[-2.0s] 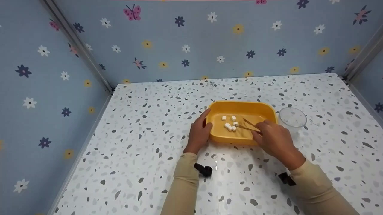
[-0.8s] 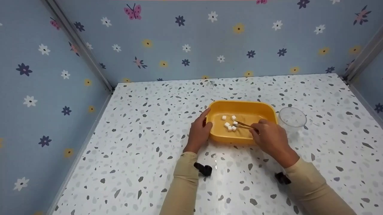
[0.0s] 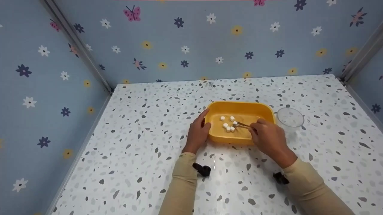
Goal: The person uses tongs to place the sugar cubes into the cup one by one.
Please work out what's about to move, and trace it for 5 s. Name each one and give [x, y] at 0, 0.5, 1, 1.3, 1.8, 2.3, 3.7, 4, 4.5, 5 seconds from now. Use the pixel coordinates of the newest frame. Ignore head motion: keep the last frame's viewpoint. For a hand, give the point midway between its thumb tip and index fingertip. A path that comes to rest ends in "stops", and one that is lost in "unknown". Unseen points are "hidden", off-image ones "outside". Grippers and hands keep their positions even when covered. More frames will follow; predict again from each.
metal tongs: [245, 126] [247, 126] [249, 125] [250, 124] [253, 123] [255, 122] [264, 119] [268, 119] [274, 117] [281, 114]
white sugar cube: [235, 123] [235, 122] [237, 121] [238, 120] [241, 119] [243, 119] [251, 115] [254, 114] [259, 112] [266, 109]
right hand: [245, 126] [247, 126] [249, 124] [251, 124] [253, 123] [256, 122] [267, 118] [271, 117] [276, 115] [284, 113]

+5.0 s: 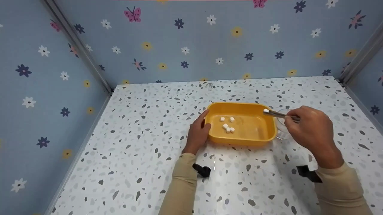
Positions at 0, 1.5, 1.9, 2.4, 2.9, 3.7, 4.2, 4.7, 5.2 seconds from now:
metal tongs: [281, 115] [305, 114] [308, 116] [304, 121] [299, 124] [295, 125] stops
white sugar cube: [266, 110] [289, 110] [292, 113] [291, 119] [287, 123] hidden hidden hidden hidden
right hand: [283, 114] [311, 114] [313, 116] [308, 121] [302, 123] [297, 123] [297, 126] [297, 126] [293, 126]

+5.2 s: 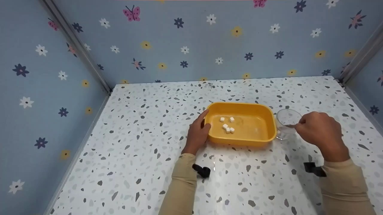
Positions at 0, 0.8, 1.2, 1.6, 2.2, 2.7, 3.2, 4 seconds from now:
metal tongs: [293, 126] [293, 126] [293, 125] [293, 124] [294, 120] [294, 118] [294, 114] [286, 111]
right hand: [293, 126] [294, 127] [294, 127] [294, 125] [300, 123] [299, 119] [300, 118] [291, 112]

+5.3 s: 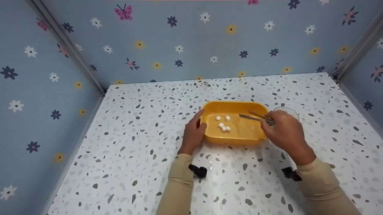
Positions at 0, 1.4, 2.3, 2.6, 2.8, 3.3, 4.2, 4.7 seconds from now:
metal tongs: [257, 117] [246, 124] [241, 127] stops
right hand: [259, 116] [248, 123] [243, 127] stops

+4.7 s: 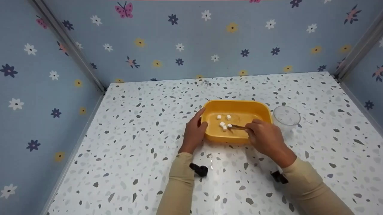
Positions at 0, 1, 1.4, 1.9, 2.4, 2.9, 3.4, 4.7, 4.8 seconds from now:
metal tongs: [241, 128] [245, 124] [247, 123] [250, 121] [252, 120] [256, 119] [261, 117] [281, 109] [283, 109]
white sugar cube: [230, 125] [234, 122] [236, 120] [239, 118] [241, 117] [245, 115] [248, 113] [266, 105] [268, 104]
right hand: [241, 127] [246, 123] [249, 122] [251, 121] [253, 119] [258, 117] [262, 115] [284, 109] [286, 108]

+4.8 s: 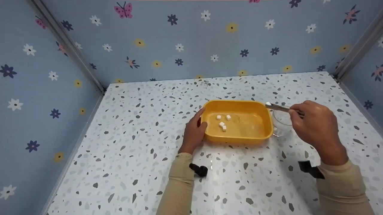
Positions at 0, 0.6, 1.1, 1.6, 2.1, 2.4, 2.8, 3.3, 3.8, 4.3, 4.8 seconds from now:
metal tongs: [283, 109] [295, 109] [301, 110] [295, 115] [293, 118] [292, 117] [295, 113] [292, 106] [275, 108] [267, 112] [259, 115]
white sugar cube: [268, 104] [279, 103] [284, 106] [281, 114] hidden hidden hidden hidden hidden hidden hidden
right hand: [286, 108] [300, 108] [306, 109] [298, 114] [296, 116] [297, 116] [300, 114] [297, 106] [279, 108] [269, 111] [262, 114]

